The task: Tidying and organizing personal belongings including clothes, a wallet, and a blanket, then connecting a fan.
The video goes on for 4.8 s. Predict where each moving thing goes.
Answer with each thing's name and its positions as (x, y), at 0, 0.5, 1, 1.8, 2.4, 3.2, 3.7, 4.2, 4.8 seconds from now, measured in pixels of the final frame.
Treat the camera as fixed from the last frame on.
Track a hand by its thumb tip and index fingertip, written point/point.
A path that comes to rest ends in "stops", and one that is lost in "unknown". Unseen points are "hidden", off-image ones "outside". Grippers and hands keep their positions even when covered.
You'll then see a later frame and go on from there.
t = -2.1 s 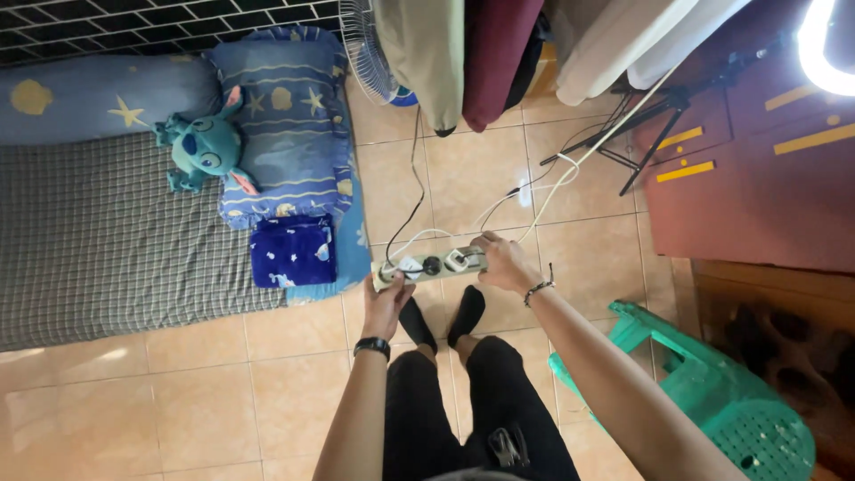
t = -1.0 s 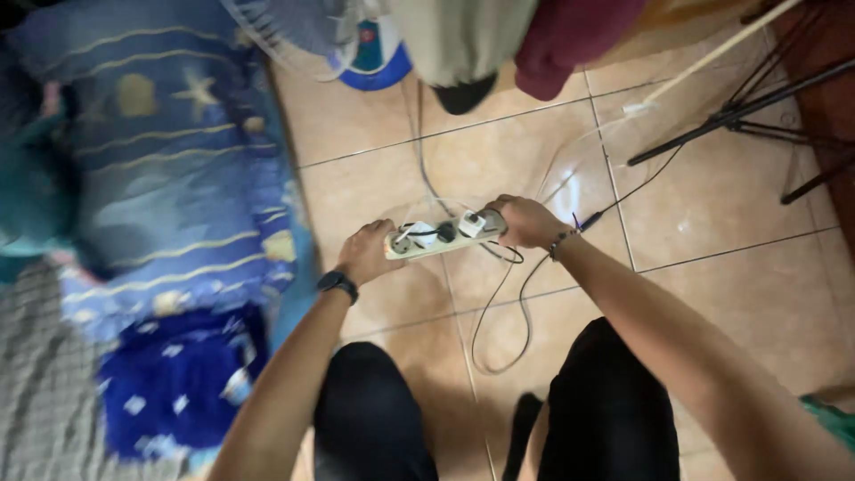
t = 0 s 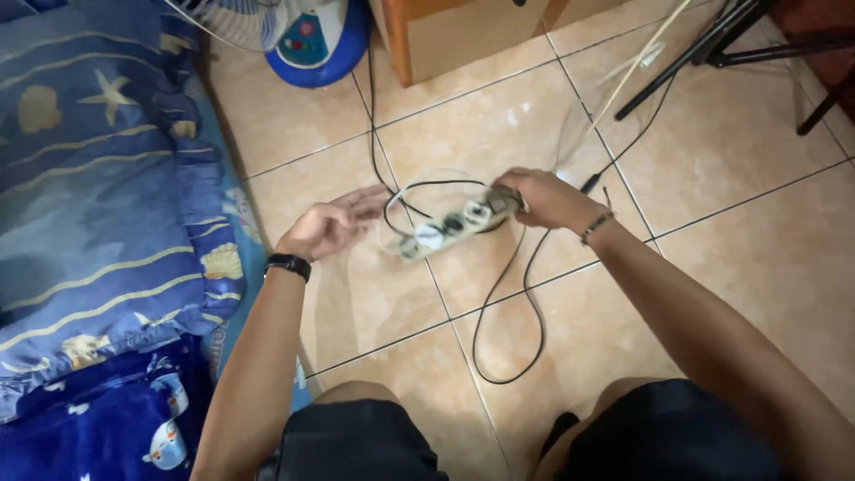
white power strip: (453, 226) (435, 267) (475, 246) (481, 207) stops
black and white cords: (393, 203) (423, 203) (320, 183) (334, 309) (345, 291) (353, 353) stops
black cable with inline switch: (589, 183) (589, 183) (589, 183) (605, 170) (733, 193) stops
blue and white electric fan: (287, 27) (287, 27) (287, 27) (287, 27) (287, 27) (287, 27) (287, 27) outside outside
left hand: (352, 221)/(385, 190) (414, 211)/(415, 195) (284, 134)/(293, 129) (335, 306)/(318, 301) (357, 209)/(313, 189) (300, 217)/(298, 211) outside outside/(313, 7) (326, 115)/(301, 72)
right hand: (514, 214)/(493, 191) (519, 239)/(495, 214) (549, 235)/(529, 203) (574, 202)/(597, 191) (483, 210)/(486, 154) (552, 157)/(540, 116) (414, 110)/(415, 91) (343, 21)/outside (349, 70)/outside

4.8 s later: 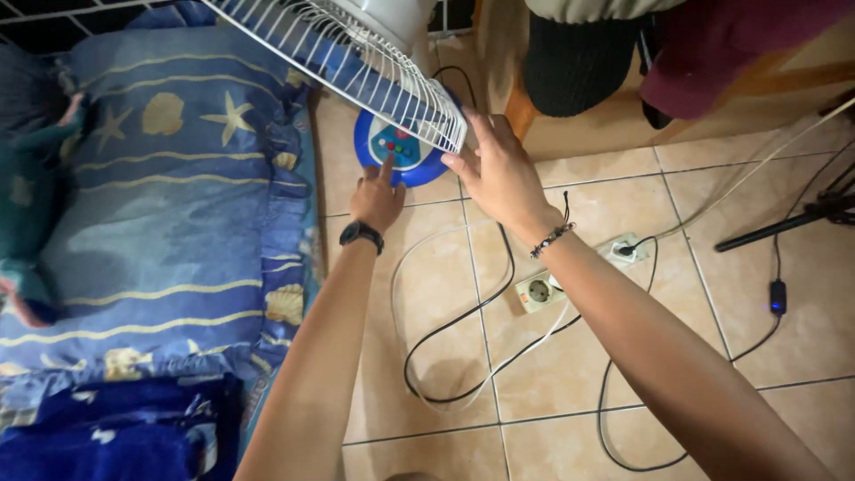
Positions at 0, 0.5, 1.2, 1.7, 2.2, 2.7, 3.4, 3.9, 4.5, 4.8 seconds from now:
blue and white electric fan: (374, 73) (371, 85) (364, 45) (379, 71) (398, 86) (401, 67) (418, 275) stops
left hand: (401, 184)/(387, 149) (407, 172)/(390, 145) (409, 191)/(380, 152) (420, 191)/(389, 152) (405, 241)/(379, 207) (417, 247)/(386, 206) (349, 239)/(309, 215) (234, 335)/(202, 306) outside unknown
right hand: (444, 158)/(466, 106) (450, 180)/(484, 120) (342, 90)/outside (319, 34)/outside outside outside (304, 197)/(310, 163) (345, 372)/(330, 307) outside unknown

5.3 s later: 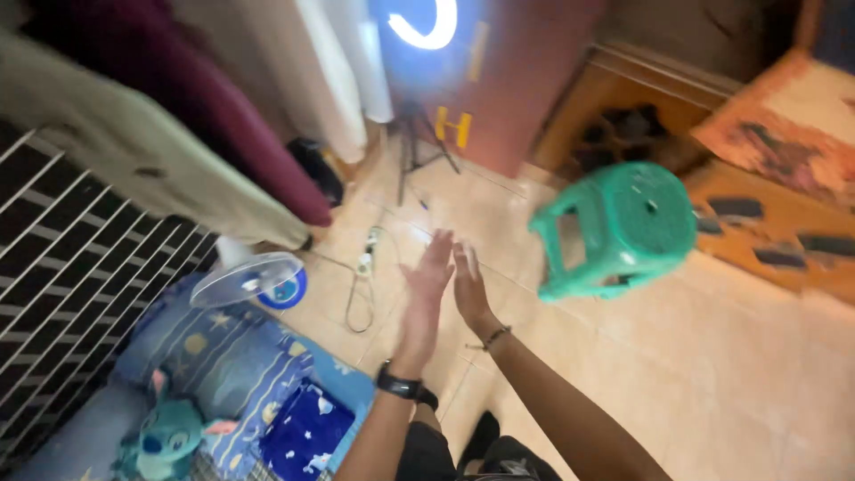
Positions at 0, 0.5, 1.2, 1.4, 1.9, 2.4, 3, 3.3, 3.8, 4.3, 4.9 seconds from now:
green plastic stool: (621, 227) (621, 227) (621, 227) (621, 227) (621, 227) (621, 227) (575, 246) (569, 233) (500, 211) stops
thin piece of string: hidden hidden hidden hidden (650, 322) (637, 352) (621, 387) (678, 368) (834, 315) outside outside
left hand: (399, 267)/(438, 237) (545, 309)/(540, 291) (629, 325)/(637, 334) (619, 321)/(608, 318) (636, 343)/(635, 342) (619, 333)/(621, 317) (599, 313)/(593, 309) (596, 315)/(590, 310) (645, 340)/(637, 336) (780, 258)/(786, 261) outside
right hand: (458, 252)/(465, 235) (633, 336)/(588, 319) (677, 386)/(665, 385) (684, 391)/(674, 393) (617, 356)/(615, 359) (589, 337)/(591, 336) (587, 424)/(585, 426) (625, 426)/(624, 429) (768, 359)/(765, 362) outside outside

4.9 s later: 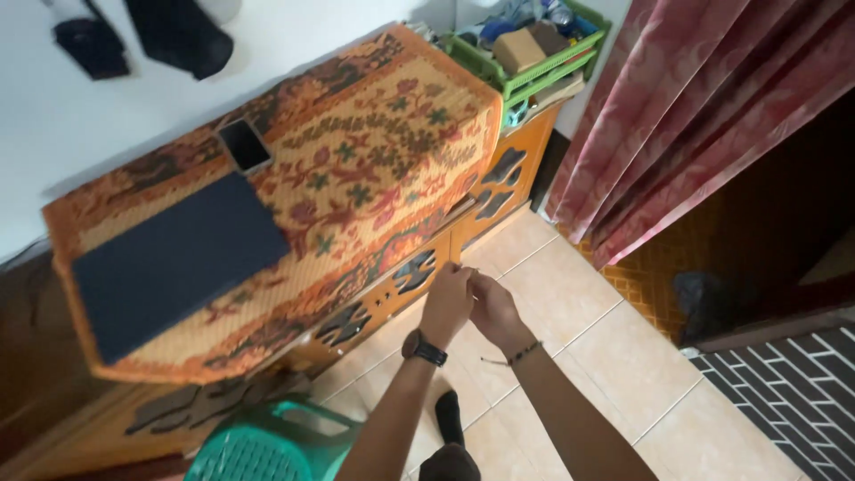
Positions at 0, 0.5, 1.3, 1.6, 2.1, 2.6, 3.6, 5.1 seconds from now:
green plastic stool: (267, 448) (267, 448) (267, 448) (267, 448) (267, 448) (301, 422) (266, 432) (252, 365)
thin piece of string: (468, 273) (476, 133) hidden hidden hidden hidden hidden hidden
left hand: (469, 287)/(478, 277) (473, 170)/(469, 168) (391, 204)/(392, 203) (337, 317)/(336, 314) outside (321, 469)/outside (309, 431)/outside (213, 263)/(186, 281)
right hand: (478, 275)/(461, 274) (476, 164)/(469, 172) (431, 66)/(431, 61) (383, 190)/(380, 196) (344, 365)/(354, 368) (341, 410)/(354, 378) (301, 390)/(288, 360) (319, 166)/(342, 149)

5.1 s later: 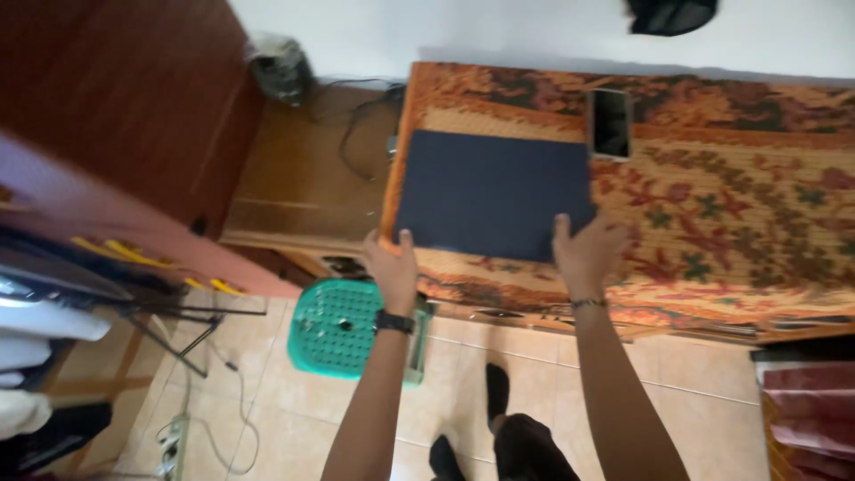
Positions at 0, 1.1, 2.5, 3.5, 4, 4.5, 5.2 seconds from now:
black charger with cable: (367, 114) (367, 114) (364, 97) (404, 100) (688, 131) outside outside
left hand: (406, 234)/(376, 231) (372, 151)/(367, 153) (377, 107)/(375, 105) (350, 4)/outside (672, 96)/(664, 108) outside outside
right hand: (568, 218)/(607, 218) (516, 173)/(535, 149) (463, 166)/(470, 158) (437, 150)/(431, 131) (668, 163)/(677, 142) outside outside

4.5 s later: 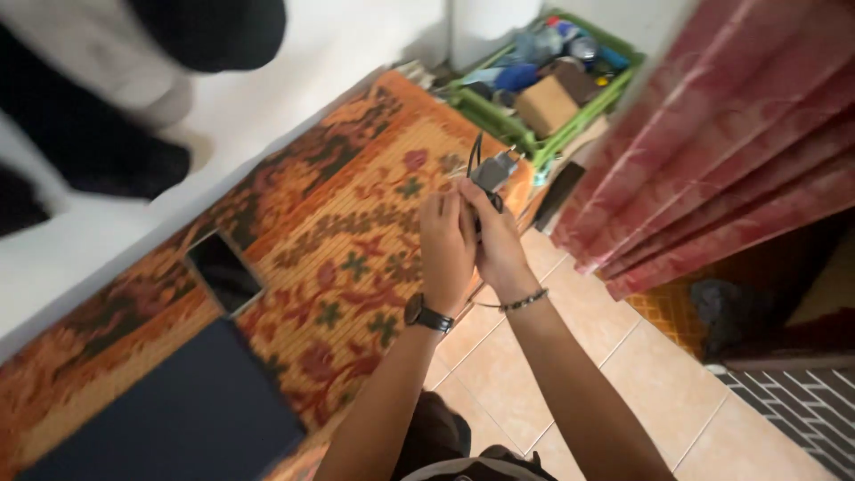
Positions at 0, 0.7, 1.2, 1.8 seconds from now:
black charger with cable: (486, 184) (570, 54) (560, 78) (569, 96)
left hand: (465, 201)/(463, 193) (555, 86)/(545, 77) (559, 76)/(554, 54) (554, 80)/(544, 64)
right hand: (469, 183)/(464, 193) (575, 73)/(591, 53) (555, 102)/(571, 63) (576, 70)/(571, 58)

